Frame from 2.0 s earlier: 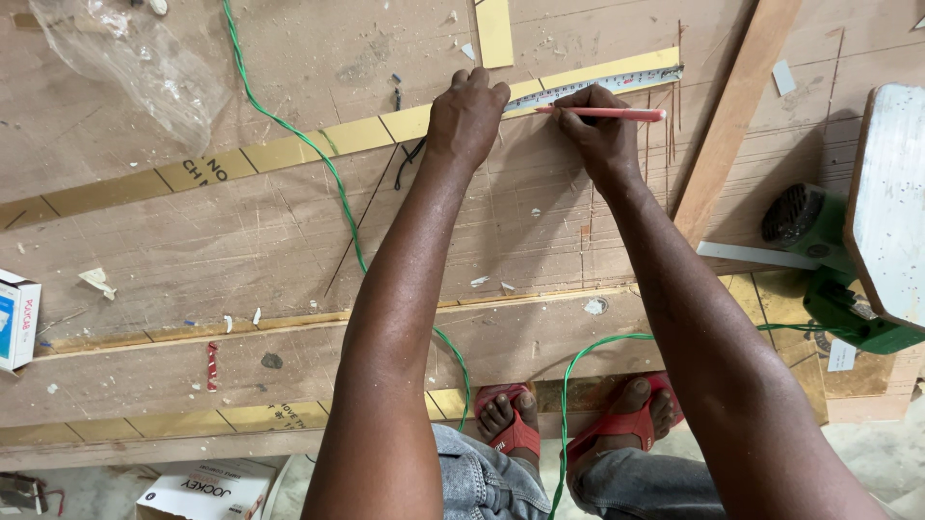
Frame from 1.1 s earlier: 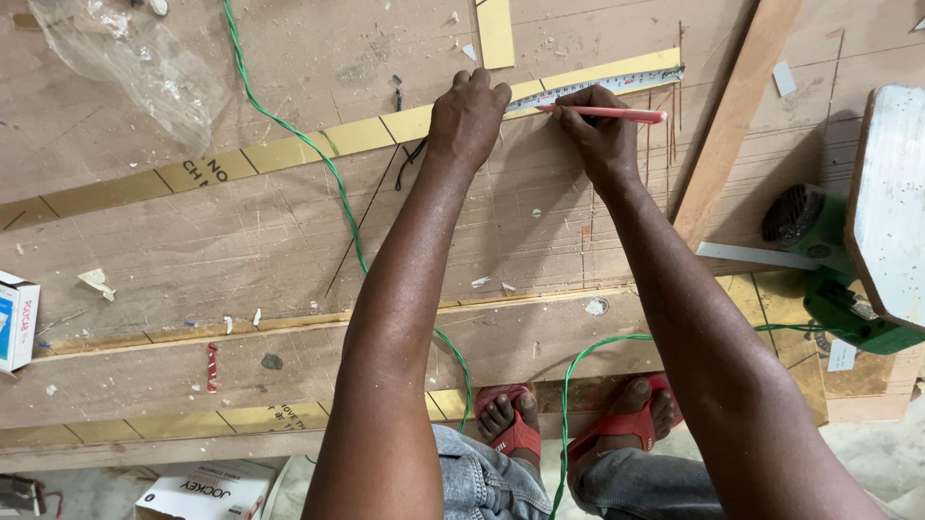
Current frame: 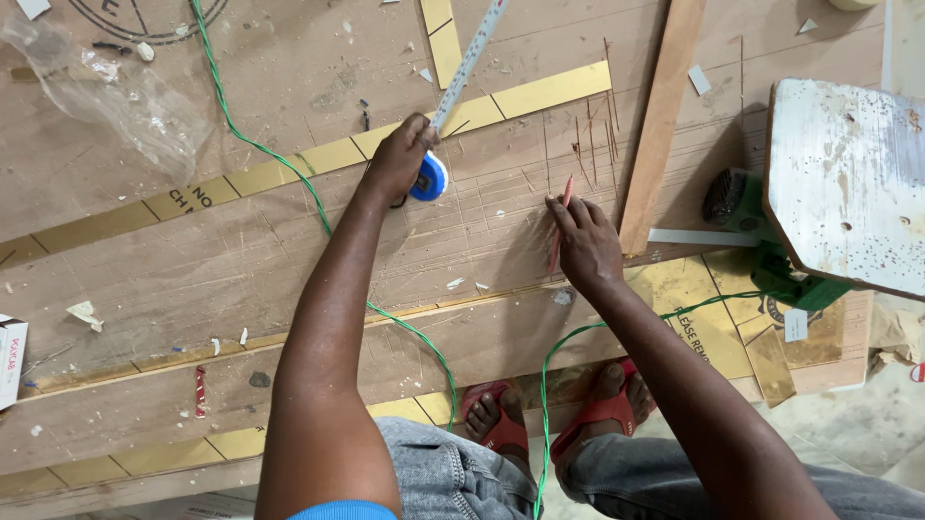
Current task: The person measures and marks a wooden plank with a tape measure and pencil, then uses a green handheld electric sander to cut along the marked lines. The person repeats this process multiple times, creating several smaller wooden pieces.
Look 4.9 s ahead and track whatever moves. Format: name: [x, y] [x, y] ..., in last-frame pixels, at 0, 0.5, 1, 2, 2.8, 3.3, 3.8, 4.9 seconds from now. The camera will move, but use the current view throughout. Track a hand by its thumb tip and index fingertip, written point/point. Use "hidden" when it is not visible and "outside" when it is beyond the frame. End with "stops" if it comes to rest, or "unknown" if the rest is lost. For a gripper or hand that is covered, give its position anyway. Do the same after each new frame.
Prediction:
blue tape measure: [426, 176] [404, 194] [396, 131] stops
long gold laminate strip: [277, 173] [277, 173] [274, 129] [379, 115] [378, 130] [400, 132] stops
wooden plank: [665, 90] [665, 90] [658, 80] [670, 79] [577, 95] stops
left hand: [434, 128]/[434, 137] [437, 167]/[412, 137] [397, 120]/[382, 73] [505, 92]/[502, 79] [501, 111]/[509, 62] [570, 127]/[578, 64] [564, 127]/[574, 62] [561, 126]/[574, 61]
right hand: [566, 231]/[552, 196] [601, 209]/[597, 177] [617, 202]/[665, 172] [622, 199]/[664, 171] [577, 193]/[613, 159] [571, 194]/[605, 149] stops

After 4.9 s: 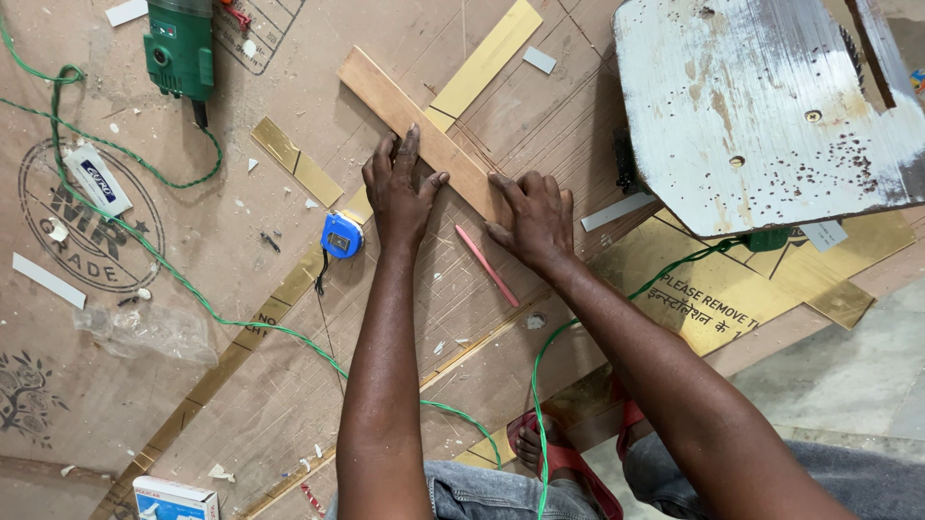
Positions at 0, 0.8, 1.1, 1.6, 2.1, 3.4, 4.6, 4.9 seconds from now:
left hand: [446, 181]/[416, 128] [445, 181]/[415, 130] [446, 181]/[414, 131] [447, 181]/[418, 127] [454, 182]/[415, 125] [462, 189]/[399, 101] stops
right hand: [488, 232]/[495, 177] [487, 232]/[494, 178] [485, 233]/[494, 180] [489, 234]/[495, 179] [490, 231]/[498, 180] [486, 233]/[507, 190] stops

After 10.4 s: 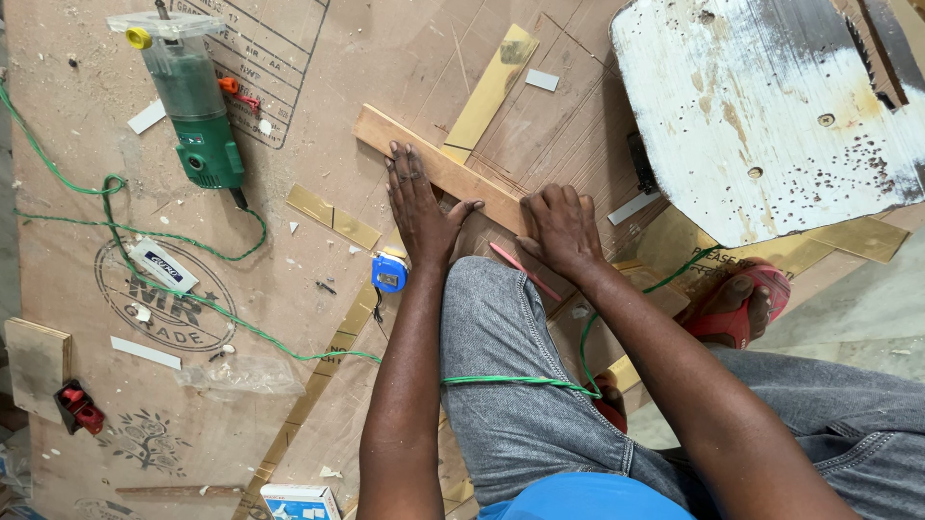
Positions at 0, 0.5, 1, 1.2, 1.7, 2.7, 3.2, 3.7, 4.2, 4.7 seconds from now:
wooden plank: [458, 179] [461, 178] [467, 185] [476, 185] [479, 189] [480, 193] [479, 189] [478, 182] stops
green circular saw with base board: [759, 114] [759, 114] [759, 114] [759, 114] [784, 100] [630, 121] [579, 129] [581, 125] [587, 132] [592, 127]
left hand: [486, 204]/[406, 148] [487, 203]/[408, 145] [490, 204]/[411, 145] [486, 199]/[409, 140] [485, 204]/[412, 141] [491, 209]/[426, 144] [486, 204]/[427, 143] [485, 200]/[426, 140] [474, 187]/[426, 136] [457, 174]/[426, 136]
right hand: [518, 245]/[529, 203] [522, 243]/[532, 202] [518, 251]/[528, 216] [638, 182]/[664, 161] [809, 197]/[777, 196] [624, 221]/[628, 189] [567, 229]/[563, 195] [572, 243]/[571, 204] [570, 247]/[571, 205] [584, 238]/[583, 221]

